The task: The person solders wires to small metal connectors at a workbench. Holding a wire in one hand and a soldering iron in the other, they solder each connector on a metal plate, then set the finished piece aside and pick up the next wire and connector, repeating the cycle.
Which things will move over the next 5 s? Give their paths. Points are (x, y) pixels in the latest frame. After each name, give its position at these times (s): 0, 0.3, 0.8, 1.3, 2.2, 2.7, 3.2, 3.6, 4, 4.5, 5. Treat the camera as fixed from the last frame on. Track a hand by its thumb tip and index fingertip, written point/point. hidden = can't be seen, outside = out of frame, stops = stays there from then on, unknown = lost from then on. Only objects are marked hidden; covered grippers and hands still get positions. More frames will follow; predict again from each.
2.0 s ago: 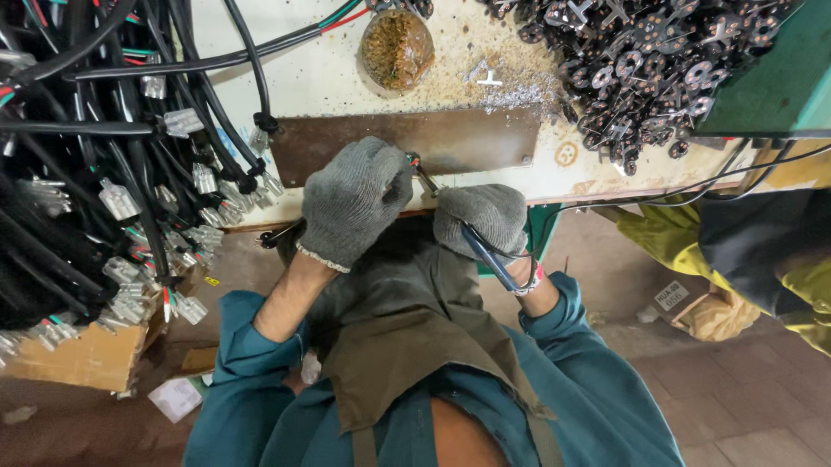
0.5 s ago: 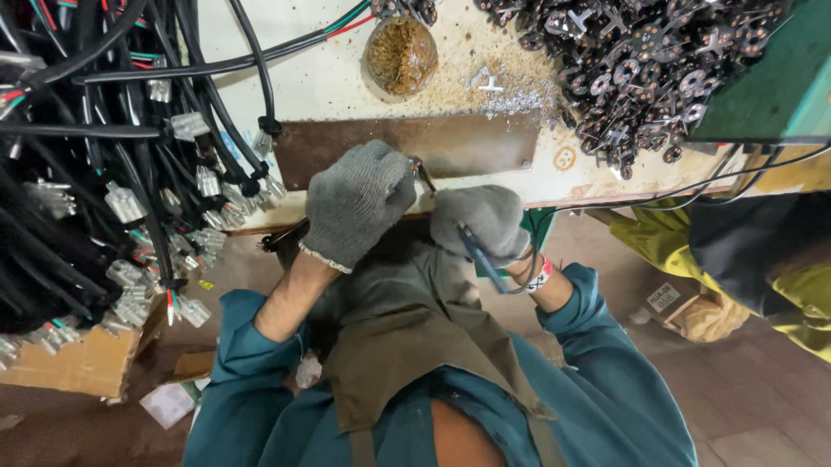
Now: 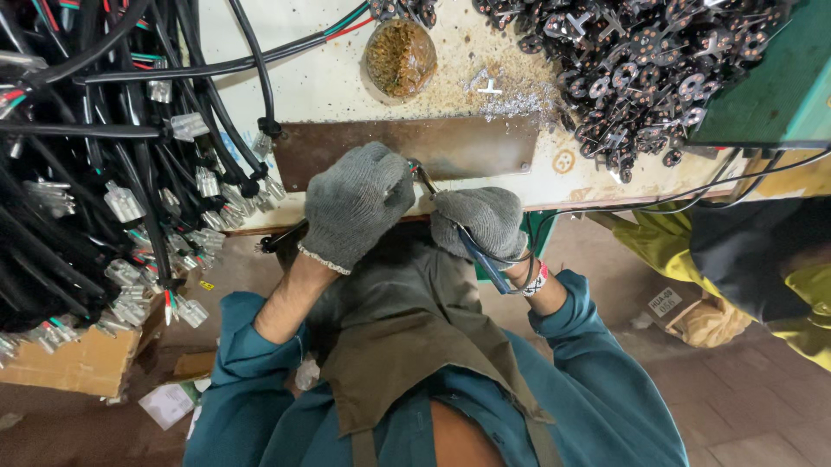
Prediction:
blue-handled soldering iron: (464, 233) (513, 203) (543, 162) (484, 216) (460, 209) (506, 178) (485, 186) (458, 184) (475, 175) (482, 187) (485, 212)
black cable with colored wire ends: (331, 211) (333, 212) (318, 208) (319, 208) (318, 207) (348, 208) (352, 211) (352, 196) hidden hidden hidden
small round metal connector: (413, 167) (414, 168) (395, 160) (399, 161) (399, 158) (423, 167) (424, 170) (418, 167) hidden hidden hidden
small round metal connector: hidden hidden hidden (457, 149) (445, 144) (438, 145) hidden hidden hidden (440, 133) (442, 134)
black cable with colored wire ends: (258, 57) (258, 57) (258, 57) (258, 57) (258, 57) (258, 57) (258, 57) (258, 57) (258, 57) (218, 35) (345, 232)
left hand: (408, 177)/(398, 176) (409, 177)/(399, 180) (386, 169)/(382, 172) (390, 169)/(385, 172) (390, 164)/(383, 170) (416, 175)/(409, 174) (412, 175)/(405, 175) (378, 197)/(370, 168) (414, 65)/outside (281, 119)/(262, 82) (388, 215)/(384, 212)
right hand: (438, 214)/(440, 202) (482, 192)/(469, 189) (512, 118)/(525, 114) (460, 186)/(473, 183) (448, 186)/(451, 170) (479, 162)/(492, 155) (441, 160)/(469, 152) (423, 167)/(455, 151) (445, 154)/(468, 141) (451, 168)/(476, 160) (447, 206)/(449, 200)

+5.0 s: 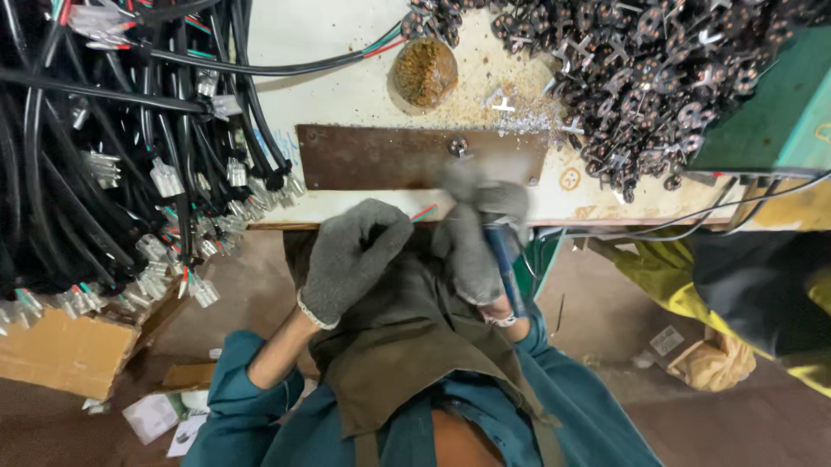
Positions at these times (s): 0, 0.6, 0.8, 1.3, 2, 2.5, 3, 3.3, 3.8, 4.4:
blue-handled soldering iron: (493, 231) (481, 222) (482, 225) (480, 232) (489, 220) (496, 222) (515, 215) (491, 202) (470, 207) (486, 233)
small round metal connector: (458, 148) (458, 148) (458, 148) (458, 148) (458, 148) (458, 148) (458, 148) (453, 160) (432, 166) (434, 166)
black cable with colored wire ends: (361, 237) (372, 238) (375, 240) (366, 234) (373, 243) (380, 240) (366, 222) (344, 151) (361, 207) (371, 205)
left hand: (401, 226)/(397, 224) (405, 229)/(403, 223) (408, 233)/(406, 222) (396, 223)/(399, 220) (414, 239)/(411, 228) (423, 232)/(422, 226) (417, 186)/(410, 182) (400, 115)/(388, 109) (415, 183)/(409, 175) (424, 184)/(423, 169)
right hand: (457, 223)/(459, 217) (424, 224)/(469, 193) (425, 235)/(440, 215) (423, 237)/(453, 202) (430, 234)/(464, 201) (445, 229)/(466, 209) (466, 194)/(497, 181) (447, 182)/(485, 175) (433, 188)/(468, 176) (465, 219)/(470, 203)

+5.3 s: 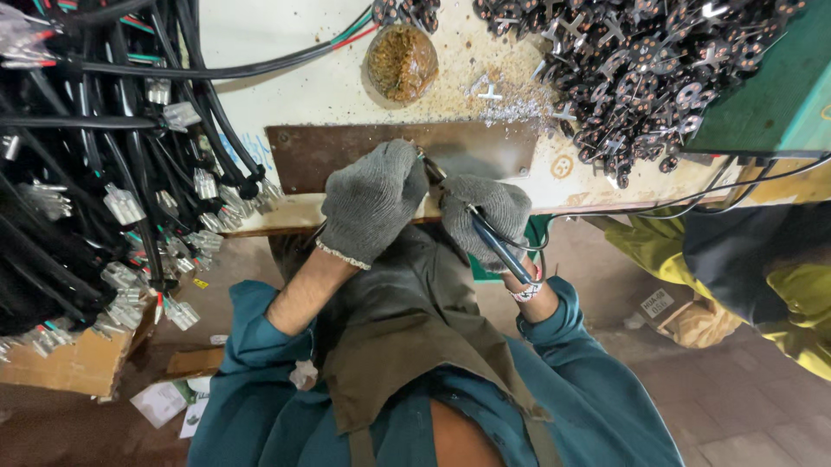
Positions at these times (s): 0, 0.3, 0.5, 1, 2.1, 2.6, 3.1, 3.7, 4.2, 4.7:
blue-handled soldering iron: (474, 218) (474, 217) (476, 214) (473, 219) (525, 212) (427, 221) (445, 222) (476, 201) (463, 221) (474, 192)
small round metal connector: (418, 152) (418, 152) (418, 152) (418, 152) (414, 156) (408, 159) (408, 157) (401, 160) (403, 177) (407, 171)
black cable with colored wire ends: (360, 201) (359, 202) (358, 200) (361, 204) (355, 200) (357, 203) (361, 207) (355, 212) (354, 217) (360, 218)
left hand: (418, 165)/(410, 161) (417, 162)/(405, 168) (417, 160)/(404, 169) (419, 170)/(404, 173) (413, 163)/(400, 168) (409, 166)/(393, 165) (408, 159)/(395, 164) (393, 186)/(394, 176) (401, 202)/(400, 188) (401, 195)/(398, 197)
right hand: (449, 203)/(457, 189) (451, 199)/(454, 185) (451, 199)/(453, 181) (440, 193)/(443, 188) (493, 175)/(482, 173) (417, 207)/(415, 200) (412, 211)/(420, 210) (422, 196)/(456, 175) (429, 200)/(447, 203) (425, 190)/(468, 166)

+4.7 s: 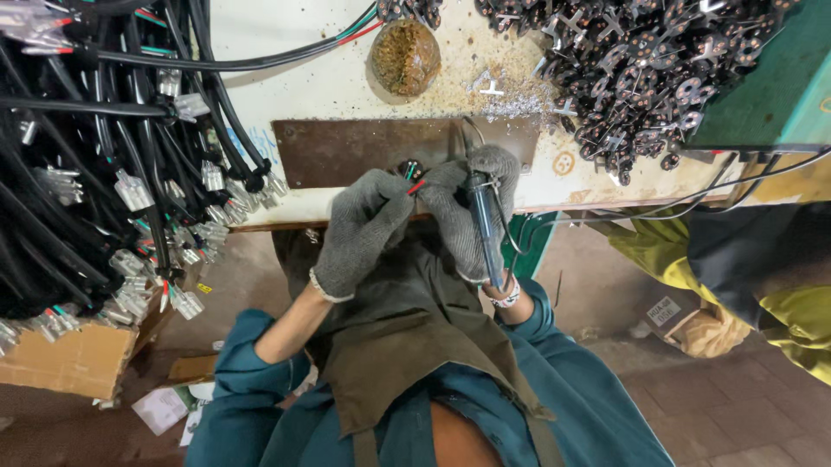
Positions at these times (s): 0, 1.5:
left hand: (404, 196)/(401, 197) (417, 197)/(418, 188)

